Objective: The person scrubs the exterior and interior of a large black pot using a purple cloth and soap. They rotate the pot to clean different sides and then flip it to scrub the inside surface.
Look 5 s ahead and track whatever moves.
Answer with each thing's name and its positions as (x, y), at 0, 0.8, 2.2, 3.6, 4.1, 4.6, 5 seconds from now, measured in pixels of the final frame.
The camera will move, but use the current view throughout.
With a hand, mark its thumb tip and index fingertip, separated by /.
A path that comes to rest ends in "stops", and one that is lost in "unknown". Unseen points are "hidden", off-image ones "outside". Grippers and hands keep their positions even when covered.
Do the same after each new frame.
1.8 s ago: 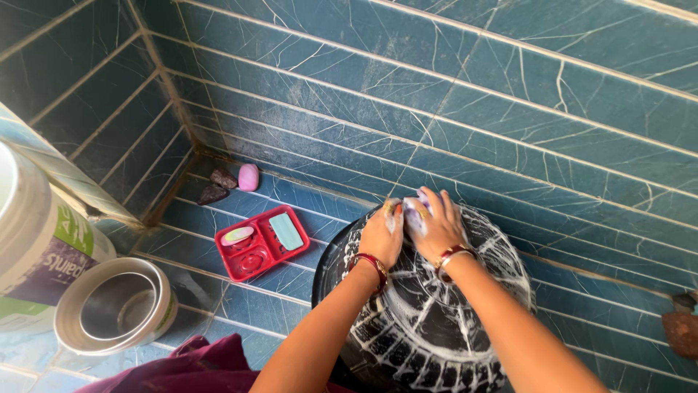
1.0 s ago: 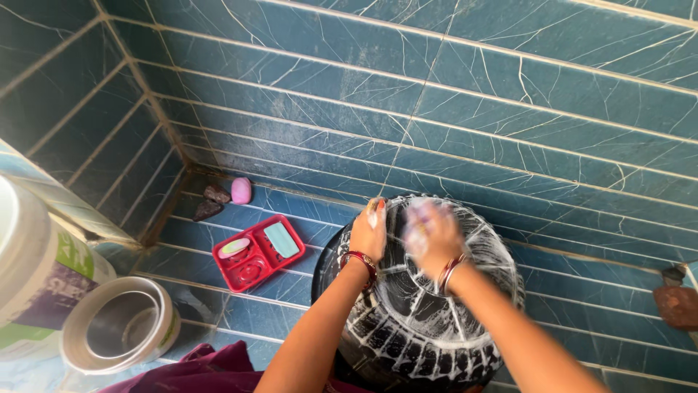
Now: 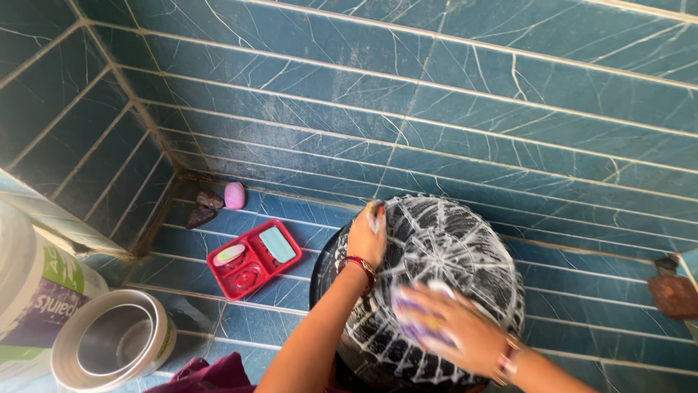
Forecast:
large black plastic tub: (419, 293) (420, 292) (415, 291) (439, 286) (516, 271) (499, 270) (511, 269)
purple scrubbing cloth: (423, 314) (434, 305) (391, 266) (557, 300) (686, 290) (620, 290) (493, 316)
left hand: (381, 211)/(382, 204) (382, 208)/(376, 203) (362, 204)/(357, 193) (347, 228)/(330, 243) (458, 194)/(450, 183) (473, 201)/(465, 188) (491, 203)/(482, 192)
right hand: (421, 332)/(401, 301) (425, 326)/(414, 289) (373, 280)/(371, 251) (556, 291)/(564, 269) outside (633, 279)/(637, 257) (478, 315)/(478, 287)

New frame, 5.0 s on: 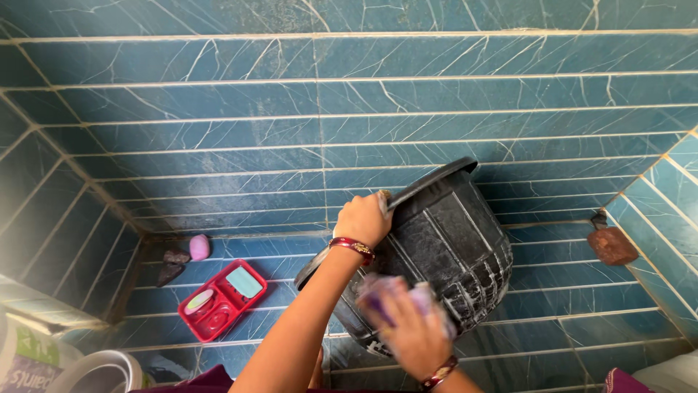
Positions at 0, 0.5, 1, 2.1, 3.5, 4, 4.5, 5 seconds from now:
purple scrubbing cloth: (393, 302) (494, 217) (393, 278) (387, 275) (496, 228) (384, 276) (490, 225) (394, 261)
left hand: (390, 208)/(384, 200) (398, 218)/(387, 213) (430, 186)/(418, 189) (430, 185)/(407, 212) (389, 211)/(388, 210) (399, 197)/(382, 220) (381, 202)/(358, 227) (381, 202)/(358, 226)
right hand: (383, 305)/(375, 281) (480, 191)/(482, 179) (368, 291)/(356, 259) (373, 286)/(370, 262) (492, 215)/(494, 206) (370, 291)/(357, 268) (481, 213)/(479, 203) (430, 255)/(405, 245)

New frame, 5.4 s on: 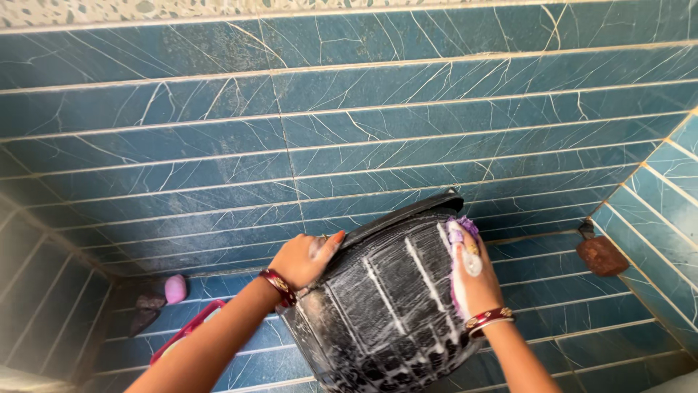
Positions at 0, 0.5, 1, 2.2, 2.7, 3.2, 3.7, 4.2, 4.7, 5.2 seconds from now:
large black plastic tub: (384, 295) (382, 320) (429, 298) (415, 294) (405, 296) (409, 292) (388, 297) (401, 295) (409, 304) (411, 318)
purple scrubbing cloth: (461, 249) (453, 271) (438, 258) (388, 302) (467, 228) (378, 306) (466, 254) (495, 278) (512, 346) (537, 286)
left hand: (339, 239)/(314, 263) (463, 212)/(424, 219) (419, 221)/(405, 223) (417, 208)/(403, 202) (405, 218)/(395, 207) (406, 217)/(395, 203) (411, 210)/(399, 200) (423, 207)/(410, 195) (407, 216)/(404, 211) (371, 197)/(350, 209)
right hand: (458, 239)/(456, 221) (434, 285)/(446, 253) (409, 279)/(406, 245) (368, 313)/(377, 274) (441, 228)/(456, 205) (362, 324)/(351, 292) (454, 259)/(459, 249) (495, 276)/(483, 266) (506, 319)/(485, 308) (545, 268)/(531, 266)

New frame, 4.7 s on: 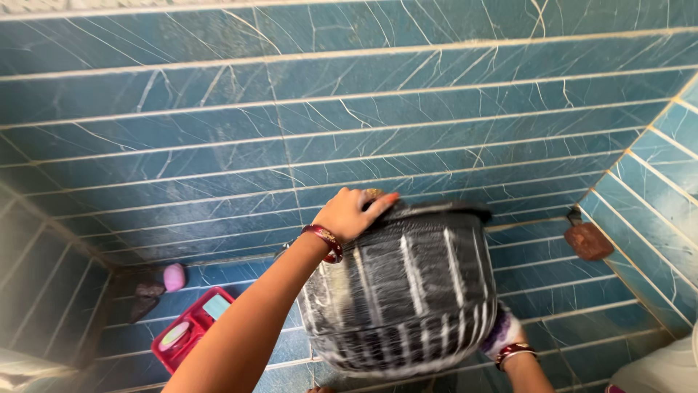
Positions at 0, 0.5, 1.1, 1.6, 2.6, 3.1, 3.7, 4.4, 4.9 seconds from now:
large black plastic tub: (398, 289) (399, 302) (362, 317) (365, 304) (356, 289) (361, 294) (349, 297) (375, 291) (368, 289)
purple scrubbing cloth: (499, 327) (522, 268) (434, 285) (431, 224) (460, 230) (343, 193) (453, 240) (362, 185) (436, 186)
left hand: (393, 201)/(391, 197) (358, 184)/(338, 197) (300, 216)/(296, 188) (363, 234)/(361, 173) (298, 263)/(302, 226) (318, 241)/(323, 208) (270, 257)/(263, 218) (333, 225)/(343, 196) (310, 234)/(321, 208)
right hand: (494, 302)/(473, 292) (529, 250)/(516, 249) (445, 257)/(445, 257) (416, 217)/(432, 205) (465, 203)/(460, 214) (346, 183)/(353, 177) (469, 210)/(455, 218) (365, 179)/(375, 171) (435, 163)/(435, 171)

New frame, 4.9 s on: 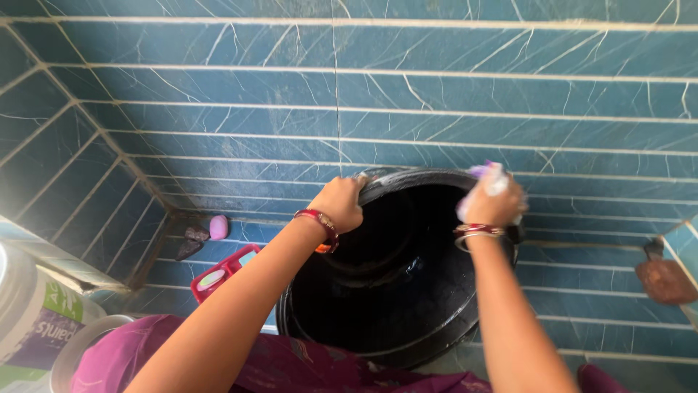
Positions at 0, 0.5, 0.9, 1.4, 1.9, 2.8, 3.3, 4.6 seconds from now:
large black plastic tub: (395, 271) (399, 275) (396, 280) (379, 278) (377, 275) (401, 280) (399, 274) (390, 277)
purple scrubbing cloth: (486, 186) (463, 182) (460, 181) (531, 205) (504, 228) (468, 183) (489, 193) (440, 185)
left hand: (350, 206)/(366, 184) (351, 207)/(361, 194) (352, 209)/(366, 191) (314, 219)/(323, 200) (305, 220)/(311, 202) (373, 199)/(396, 172) (373, 198)/(386, 180) (360, 202)/(393, 174)
right hand: (492, 161)/(490, 170) (460, 177)/(474, 175) (444, 184)/(457, 176) (547, 178)/(545, 186) (512, 198)/(511, 205) (458, 176)/(470, 166) (494, 182)/(486, 185) (440, 168)/(442, 180)

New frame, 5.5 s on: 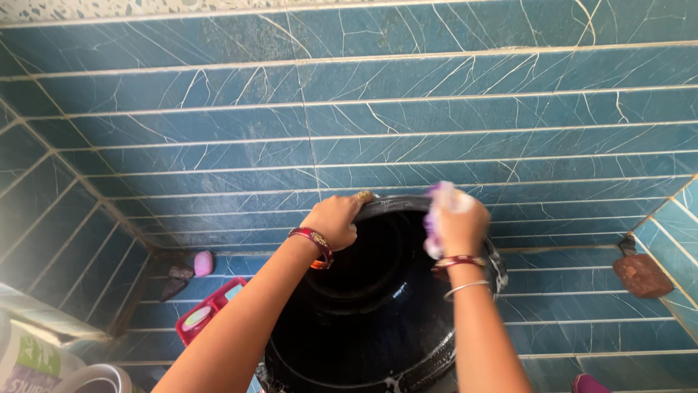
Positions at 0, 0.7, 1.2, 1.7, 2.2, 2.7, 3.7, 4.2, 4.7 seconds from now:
large black plastic tub: (380, 297) (384, 315) (475, 315) (479, 306) (384, 289) (346, 303) (387, 316) (366, 315) (366, 315)
purple scrubbing cloth: (442, 216) (493, 254) (645, 262) (626, 299) (466, 269) (402, 270) (397, 298) (381, 287) (377, 273)
left hand: (342, 227)/(369, 196) (347, 234)/(368, 199) (479, 253)/(519, 234) (425, 242)/(459, 241) (268, 240)/(279, 217) (271, 267)/(256, 278) (310, 258)/(308, 252) (343, 245)/(332, 234) (339, 246)/(331, 235)
right hand: (444, 190)/(437, 209) (509, 223)/(501, 234) (681, 229)/(669, 249) (652, 243)/(650, 273) (462, 229)/(460, 224) (392, 242)/(396, 232) (401, 267)/(403, 260) (356, 307)/(384, 268) (352, 280)/(370, 248)

